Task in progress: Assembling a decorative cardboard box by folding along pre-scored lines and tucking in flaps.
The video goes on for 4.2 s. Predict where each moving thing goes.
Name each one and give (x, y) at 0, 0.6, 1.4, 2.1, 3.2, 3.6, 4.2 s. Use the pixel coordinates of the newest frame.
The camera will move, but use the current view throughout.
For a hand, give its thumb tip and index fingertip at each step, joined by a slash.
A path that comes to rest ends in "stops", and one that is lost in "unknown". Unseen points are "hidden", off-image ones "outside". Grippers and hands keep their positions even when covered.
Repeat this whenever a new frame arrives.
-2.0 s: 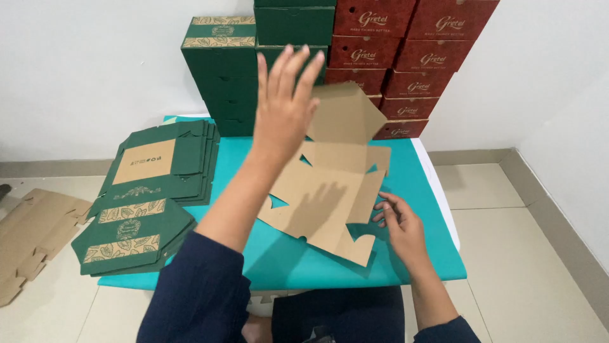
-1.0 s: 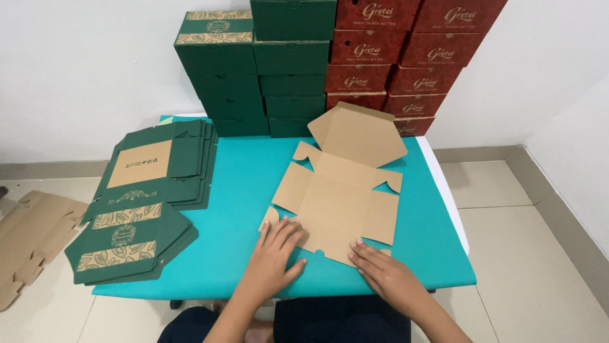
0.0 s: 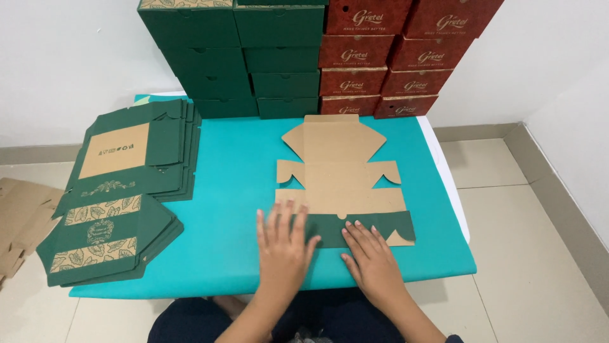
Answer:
green and brown cardboard box blank: (338, 186) (339, 184) (337, 185) (334, 197) (333, 201) (335, 192) (334, 194)
left hand: (320, 236)/(305, 205) (332, 278)/(309, 233) (329, 256)/(322, 218) (331, 295)/(319, 239) (337, 300)/(341, 284) (354, 272)/(328, 226) (327, 229)/(313, 201)
right hand: (342, 257)/(342, 230) (376, 254)/(378, 229) (370, 255)/(365, 224) (363, 283)/(364, 242) (371, 208)/(358, 197) (348, 178)/(342, 168) (333, 235)/(328, 215)

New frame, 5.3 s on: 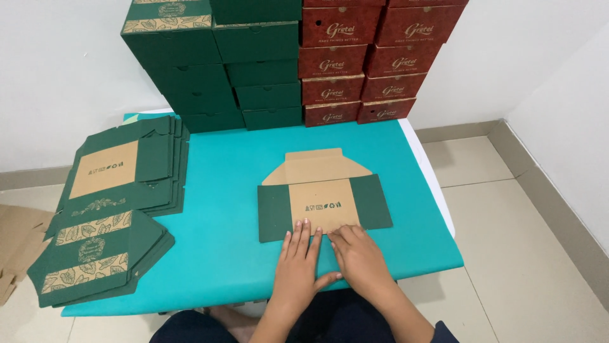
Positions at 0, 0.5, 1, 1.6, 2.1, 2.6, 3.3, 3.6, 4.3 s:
green and brown cardboard box blank: (322, 198) (321, 197) (322, 196) (322, 196) (322, 196) (322, 200) (328, 225) (341, 223) (317, 213)
left hand: (342, 273)/(320, 228) (343, 276)/(324, 229) (344, 276)/(324, 228) (343, 274)/(324, 228) (331, 274)/(322, 230) (324, 254)/(309, 225) (277, 245)/(263, 220) (291, 270)/(276, 217) (276, 235)/(237, 211)
right hand: (331, 244)/(328, 235) (349, 239)/(345, 230) (364, 237)/(363, 229) (363, 236)/(363, 227) (330, 244)/(328, 235) (366, 239)/(363, 227) (380, 213)/(368, 204) (398, 203)/(383, 203) (319, 253)/(311, 225)

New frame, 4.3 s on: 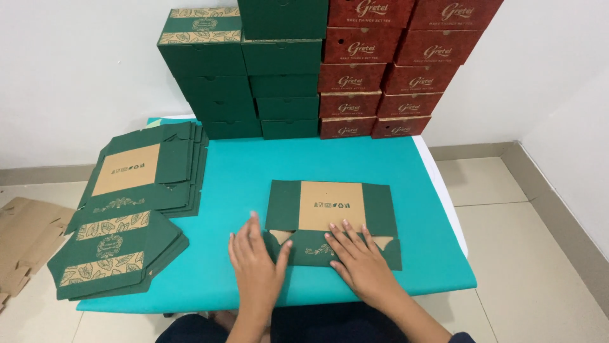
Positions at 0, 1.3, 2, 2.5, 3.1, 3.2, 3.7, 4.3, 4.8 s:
green and brown cardboard box blank: (331, 222) (329, 224) (340, 220) (342, 218) (342, 218) (342, 217) (345, 208) (370, 230) (352, 224)
left hand: (290, 242)/(254, 215) (344, 295)/(323, 251) (338, 300)/(327, 258) (331, 299)/(308, 260) (330, 299)/(307, 261) (329, 299)/(307, 261) (326, 300)/(310, 256) (266, 265)/(282, 240) (259, 264)/(262, 259)
right hand: (331, 263)/(324, 233) (329, 275)/(328, 258) (352, 271)/(346, 258) (371, 266)/(370, 252) (408, 214)/(414, 198) (403, 202)/(409, 191) (399, 187)/(393, 183) (340, 275)/(321, 262) (341, 283)/(317, 267)

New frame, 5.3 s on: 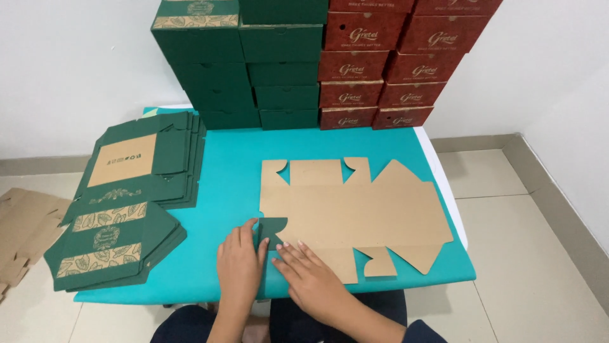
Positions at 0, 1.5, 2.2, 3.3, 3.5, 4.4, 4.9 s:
green and brown cardboard box blank: (352, 216) (349, 215) (346, 210) (346, 210) (350, 210) (333, 201) (328, 219)
left hand: (267, 241)/(256, 221) (300, 283)/(271, 247) (299, 270)/(282, 242) (315, 286)/(290, 240) (318, 287)/(294, 241) (322, 277)/(281, 233) (341, 291)/(325, 253)
right hand: (290, 283)/(274, 260) (292, 271)/(276, 251) (337, 258)/(332, 234) (344, 262)/(335, 243) (345, 273)/(339, 249) (339, 229)/(339, 207) (336, 248)/(331, 225)

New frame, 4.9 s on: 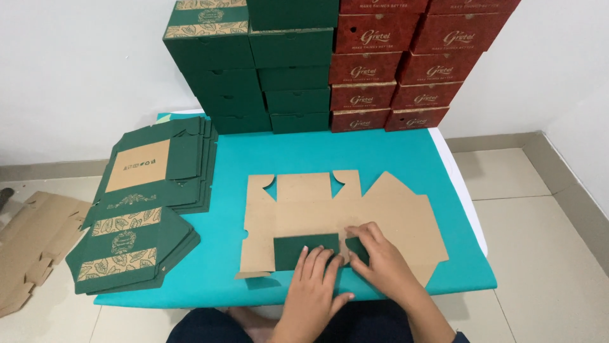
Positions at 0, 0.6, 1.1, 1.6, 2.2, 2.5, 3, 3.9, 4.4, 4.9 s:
green and brown cardboard box blank: (343, 224) (344, 226) (345, 224) (345, 224) (343, 222) (342, 221) (341, 223) (368, 223) (363, 213) (357, 206)
left hand: (357, 298)/(341, 259) (367, 323)/(354, 259) (367, 319)/(355, 256) (370, 311)/(353, 260) (400, 332)/(384, 265) (401, 324)/(382, 264) (399, 318)/(381, 261) (357, 310)/(346, 278) (315, 305)/(325, 290) (325, 296)/(330, 285)
right hand: (351, 254)/(346, 231) (353, 251)/(366, 222) (357, 286)/(357, 260) (365, 298)/(369, 269) (402, 253)/(415, 237) (418, 275)/(414, 258) (412, 279)/(405, 263) (396, 329)/(389, 327) (335, 296)/(334, 294) (345, 312)/(333, 286)

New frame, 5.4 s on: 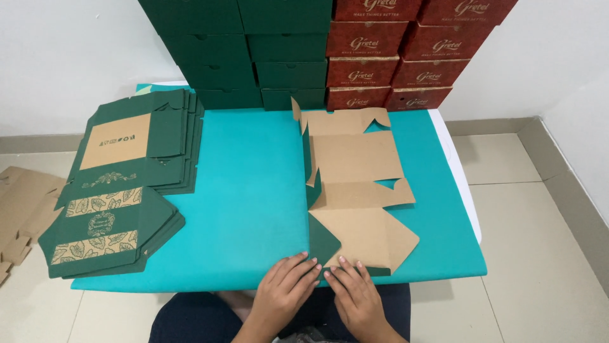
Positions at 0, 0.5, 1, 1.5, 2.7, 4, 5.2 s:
green and brown cardboard box blank: (350, 191) (350, 194) (350, 199) (373, 206) (368, 201) (369, 196) (334, 212)
left hand: (318, 281)/(321, 268) (320, 280)/(320, 270) (301, 281)/(309, 274) (263, 238)/(261, 222) (302, 262)/(289, 237) (303, 266)/(291, 233) (332, 280)/(313, 240)
right hand: (339, 291)/(326, 274) (366, 286)/(349, 267) (396, 269)/(385, 259) (310, 250)/(308, 237) (336, 259)/(332, 236) (364, 228)/(390, 190) (329, 275)/(320, 242)

